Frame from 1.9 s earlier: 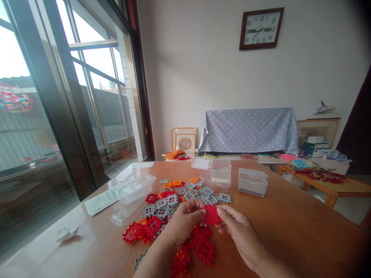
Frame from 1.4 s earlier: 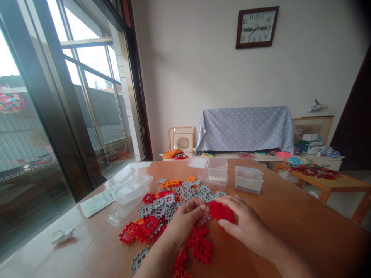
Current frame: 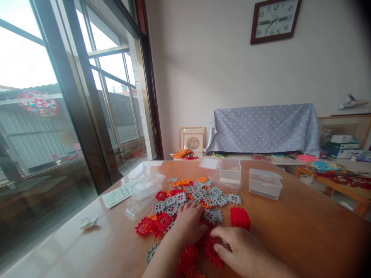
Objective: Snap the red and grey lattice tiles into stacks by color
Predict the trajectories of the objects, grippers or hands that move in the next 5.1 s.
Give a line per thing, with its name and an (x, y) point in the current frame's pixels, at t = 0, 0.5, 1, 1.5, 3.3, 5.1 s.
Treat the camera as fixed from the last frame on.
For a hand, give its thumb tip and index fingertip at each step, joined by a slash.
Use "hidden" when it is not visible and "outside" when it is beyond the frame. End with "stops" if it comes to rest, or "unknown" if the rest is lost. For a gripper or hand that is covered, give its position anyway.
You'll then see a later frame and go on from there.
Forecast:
stack of red tiles: (239, 219) (239, 219) (239, 219) (239, 219) (242, 219) (269, 207)
left hand: (204, 228)/(206, 217) (197, 213)/(193, 204) (195, 218)/(199, 213) (193, 212)/(185, 197) unknown
right hand: (219, 247)/(212, 246) (218, 259)/(209, 241) unknown

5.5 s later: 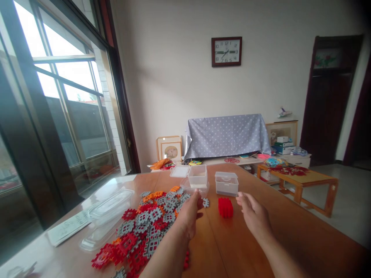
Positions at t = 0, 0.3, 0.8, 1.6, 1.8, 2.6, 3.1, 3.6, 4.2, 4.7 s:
grey lattice tile: hidden hidden (175, 230) (191, 221) (191, 229) (193, 241) (191, 246) stops
grey lattice tile: hidden hidden hidden hidden hidden hidden hidden (179, 219) (183, 224) (189, 228)
left hand: (197, 189)/(203, 196) (165, 202)/(167, 206) (159, 214)/(159, 213) (165, 218)/(167, 218) (166, 218)/(167, 220) (159, 236)/(165, 229) (162, 228)/(164, 230) (170, 218)/(168, 222) (183, 228)/(182, 231) (184, 225)/(189, 235)
right hand: (240, 194)/(236, 196) (218, 206)/(217, 207) (187, 236)/(180, 223) (202, 223)/(203, 227) (202, 237)/(202, 240) (199, 246)/(199, 245) (194, 236)/(191, 228) (190, 225)/(189, 213) (190, 226)/(189, 213) (195, 236)/(189, 216)

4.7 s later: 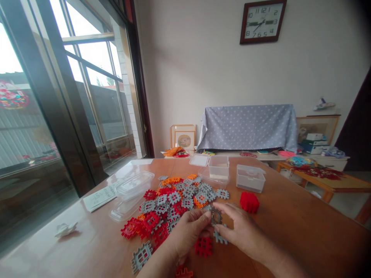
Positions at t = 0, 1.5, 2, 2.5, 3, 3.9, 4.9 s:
grey lattice tile: (214, 216) (221, 235) (221, 235) hidden hidden hidden hidden
grey lattice tile: hidden hidden (205, 226) (216, 230) (222, 231) stops
left hand: (212, 213)/(215, 223) (178, 213)/(177, 218) (202, 231)/(202, 214) (208, 231)/(205, 214) (192, 207)/(188, 204) (184, 245)/(185, 224) (188, 219)/(192, 217)
right hand: (220, 225)/(213, 205) (221, 221)/(215, 211) (217, 246)/(203, 210) (219, 240)/(206, 219) (231, 243)/(223, 228) (221, 228)/(217, 213) (221, 216)/(217, 211)

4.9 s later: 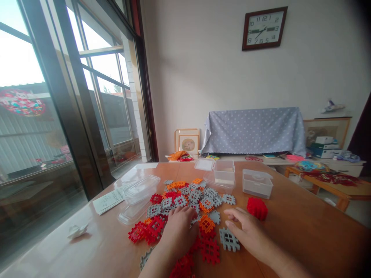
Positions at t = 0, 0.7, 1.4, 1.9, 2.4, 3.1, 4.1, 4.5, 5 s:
grey lattice tile: hidden hidden (193, 197) (201, 201) (219, 225) (229, 236) stops
grey lattice tile: hidden hidden hidden hidden hidden hidden hidden (181, 205) (218, 221)
left hand: (196, 224)/(199, 222) (196, 226)/(197, 231) (198, 228)/(198, 230) (198, 204)/(196, 209) (216, 222)/(213, 229) (219, 241)/(219, 232) (183, 213)/(184, 203) (181, 211)/(178, 200) (214, 234)/(212, 200)
right hand: (229, 222)/(224, 217) (214, 206)/(208, 199) (198, 201)/(192, 195) (204, 203)/(205, 203) (228, 235)/(216, 213) (239, 251)/(230, 232) (228, 225)/(225, 218) (229, 225)/(225, 218) (232, 234)/(221, 209)

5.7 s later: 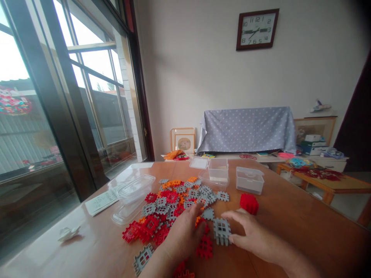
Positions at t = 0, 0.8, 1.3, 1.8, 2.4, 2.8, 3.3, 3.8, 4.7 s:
left hand: (204, 224)/(205, 206) (191, 216)/(195, 211) (208, 238)/(209, 239) (218, 245)/(210, 240) (217, 243)/(210, 240) (205, 228)/(203, 231) (164, 209)/(167, 207) (183, 211)/(186, 210) (161, 212)/(164, 203)
right hand: (235, 238)/(222, 219) (234, 237)/(222, 222) (241, 243)/(237, 233) unknown

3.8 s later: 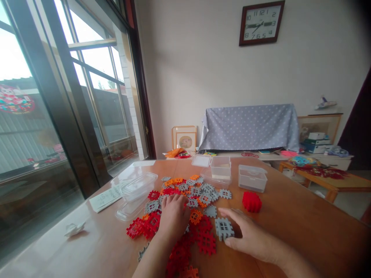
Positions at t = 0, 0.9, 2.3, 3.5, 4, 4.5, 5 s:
grey lattice tile: hidden (163, 199) (206, 210) (213, 269) (213, 269) (213, 269) (212, 263)
left hand: (186, 208)/(189, 207) (164, 209)/(167, 200) (198, 202)/(196, 200) (205, 236)/(212, 232) (205, 232)/(210, 234) (200, 228)/(206, 229) (203, 226)/(208, 226)
right hand: (231, 240)/(219, 212) (225, 223)/(221, 210) (227, 219)/(222, 204) (231, 235)/(222, 208) (233, 239)/(218, 213) (228, 248)/(224, 242) (212, 277)/(205, 262)

